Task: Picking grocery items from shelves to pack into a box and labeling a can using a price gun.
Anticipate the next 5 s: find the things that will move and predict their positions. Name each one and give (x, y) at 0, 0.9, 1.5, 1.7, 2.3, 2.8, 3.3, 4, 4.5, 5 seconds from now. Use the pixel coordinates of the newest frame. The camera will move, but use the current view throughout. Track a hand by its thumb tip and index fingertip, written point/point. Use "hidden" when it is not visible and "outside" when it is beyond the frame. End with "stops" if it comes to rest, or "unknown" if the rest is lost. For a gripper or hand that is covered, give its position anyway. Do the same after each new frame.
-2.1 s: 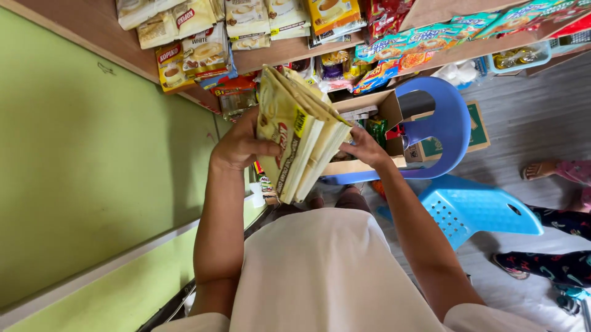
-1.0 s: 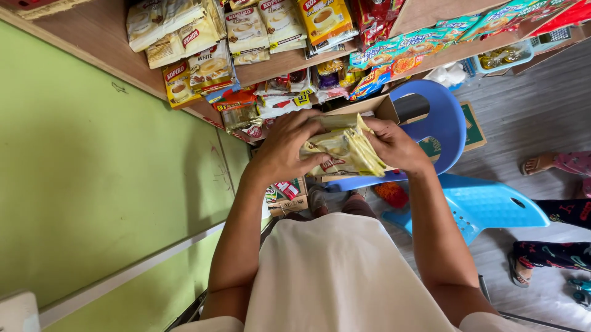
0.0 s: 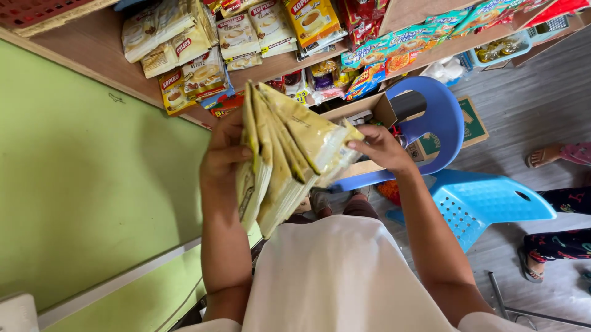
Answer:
cream Kopiko coffee sachet strip: (286, 152) (312, 152) (317, 168) (307, 156) (308, 146) (281, 141) (238, 107) (240, 15) (220, 7) outside
left hand: (254, 153)/(267, 105) (300, 156)/(297, 106) (284, 157)/(289, 127) (265, 145)/(278, 130) (288, 145)/(287, 129) (277, 149)/(249, 136) (210, 134)/(195, 131) (220, 21)/outside (218, 30)/outside (234, 35)/outside
right hand: (349, 146)/(345, 142) (350, 143)/(331, 133) (371, 160)/(351, 136) (377, 153)/(361, 133) (352, 134)/(325, 127) (322, 135)/(317, 107) (270, 103)/(271, 65) outside/(288, 3) outside (238, 31)/outside

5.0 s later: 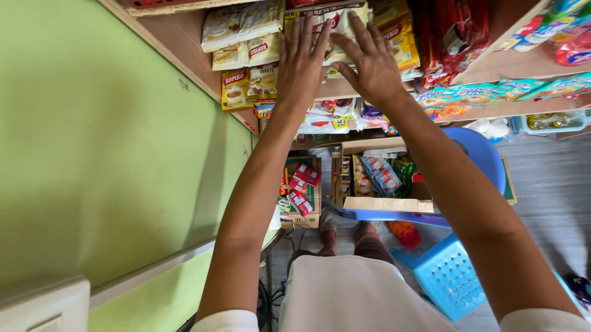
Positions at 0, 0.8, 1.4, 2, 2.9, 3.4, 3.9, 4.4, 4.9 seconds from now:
cream Kopiko coffee sachet strip: (328, 32) (323, 51) stops
blue Nescafe sachet bundle: (380, 175) (380, 175) (384, 176) (391, 172) (370, 148) (391, 21) (408, 40) (405, 57) (407, 62)
left hand: (322, 64)/(328, 22) (393, 157)/(386, 149) (394, 177)/(384, 175) (397, 169)/(395, 170) (373, 155)/(353, 133) (398, 79)/(395, 33) (396, 83)/(407, 7) (401, 85)/(412, 20) (395, 90)/(417, 12)
right hand: (334, 65)/(338, 29) (430, 181)/(436, 169) (441, 219)/(442, 211) (451, 231)/(447, 223) (389, 165)/(398, 138) (398, 39)/(407, 24) (412, 67)/(425, 40) (414, 141)/(426, 117) (408, 136)/(416, 115)

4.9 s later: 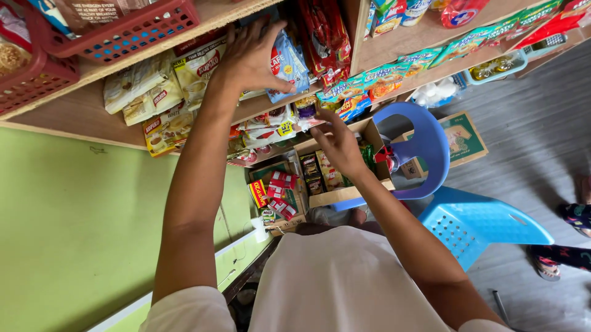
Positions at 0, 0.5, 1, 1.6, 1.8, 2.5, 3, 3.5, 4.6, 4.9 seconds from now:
blue Nescafe sachet bundle: (287, 66) (276, 51) (288, 65) (289, 81) stops
green Milo sachet strip: (351, 173) (351, 173) (351, 173) (351, 173) (351, 173) (356, 176) (353, 177) (352, 176) (338, 194) (334, 176)
left hand: (287, 94)/(280, 20) (283, 77)/(268, 8) (295, 100)/(277, 33) (349, 171)/(344, 164) (359, 182)/(354, 180) (359, 173)/(363, 181) (357, 174)/(344, 176) (352, 172)/(356, 181) (331, 216)/(333, 199) (324, 213)/(310, 192)
right hand: (313, 133)/(316, 112) (284, 80)/(299, 49) (301, 115)/(316, 75) (373, 198)/(375, 186) (374, 207)/(375, 188) (374, 214)/(373, 190) (372, 213)/(372, 191) (370, 212)/(371, 192) (351, 177)/(335, 178) (339, 195)/(334, 176)

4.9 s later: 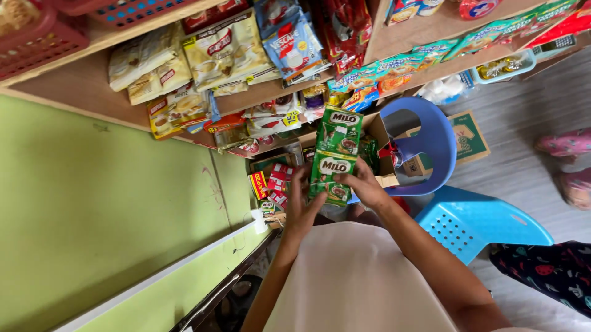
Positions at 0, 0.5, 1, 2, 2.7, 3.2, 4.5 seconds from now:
green Milo sachet strip: (336, 155) (323, 163) (307, 167) (292, 147) (291, 132) (330, 183) (334, 172)
left hand: (325, 191)/(311, 170) (318, 187)/(296, 156) (296, 160)/(300, 145) (254, 117)/(259, 116) (222, 89)/(205, 74) (327, 206)/(327, 157) (333, 162)/(325, 151)
right hand: (340, 175)/(336, 156) (324, 185)/(318, 160) (312, 204)/(300, 178) (303, 190)/(304, 175) (329, 194)/(327, 172) (328, 197)/(329, 173) (359, 164)/(346, 156)

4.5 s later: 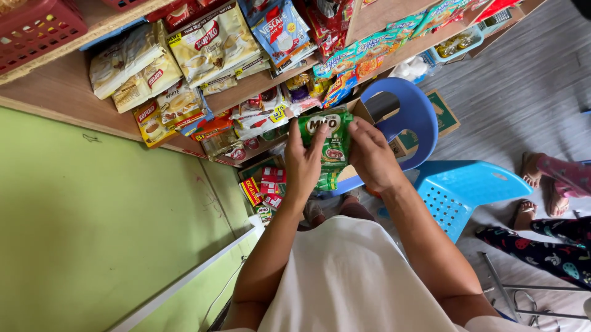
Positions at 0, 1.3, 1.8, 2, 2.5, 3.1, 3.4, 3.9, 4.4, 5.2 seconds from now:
green Milo sachet strip: (327, 140) (368, 132) (370, 146) (358, 151) (331, 187) (331, 180) (323, 197) (314, 163) (310, 176) (293, 136)
left hand: (326, 127)/(316, 120) (314, 177)/(314, 166) (336, 206)/(342, 200) (332, 189)/(339, 183) (318, 139)/(324, 139) (329, 183)/(327, 171) (324, 210)/(319, 194) (314, 189)/(302, 166) (317, 195)/(294, 157) (307, 137)/(284, 115)
right hand: (351, 125)/(337, 121) (384, 112)/(361, 105) (400, 90)/(383, 88) (383, 111)/(363, 111) (337, 195)/(322, 187) (348, 151)/(322, 157) (335, 153)/(312, 165) (318, 174)/(310, 167) (312, 186)/(304, 178) (311, 135)/(314, 119)

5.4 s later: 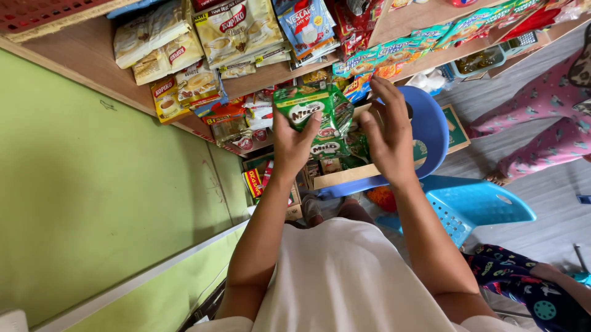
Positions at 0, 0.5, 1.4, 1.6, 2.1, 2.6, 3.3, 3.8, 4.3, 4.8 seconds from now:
green Milo sachet strip: (312, 118) (313, 112) (360, 121) (355, 129) (325, 163) (326, 118) outside outside (332, 2) (332, 2)
left hand: (321, 115)/(302, 93) (328, 110)/(291, 82) (342, 150)/(345, 137) (318, 141)/(345, 145) (325, 162)/(324, 135) (314, 109)/(300, 90) outside (318, 5)/outside (373, 83)/(369, 57) (363, 153)/(363, 141)
right hand: (362, 115)/(365, 87) (322, 144)/(335, 105) (363, 98)/(379, 84) (363, 117)/(379, 106) (362, 168)/(358, 133) (327, 137)/(338, 107) outside outside (390, 122)/(391, 113) (381, 179)/(380, 173)

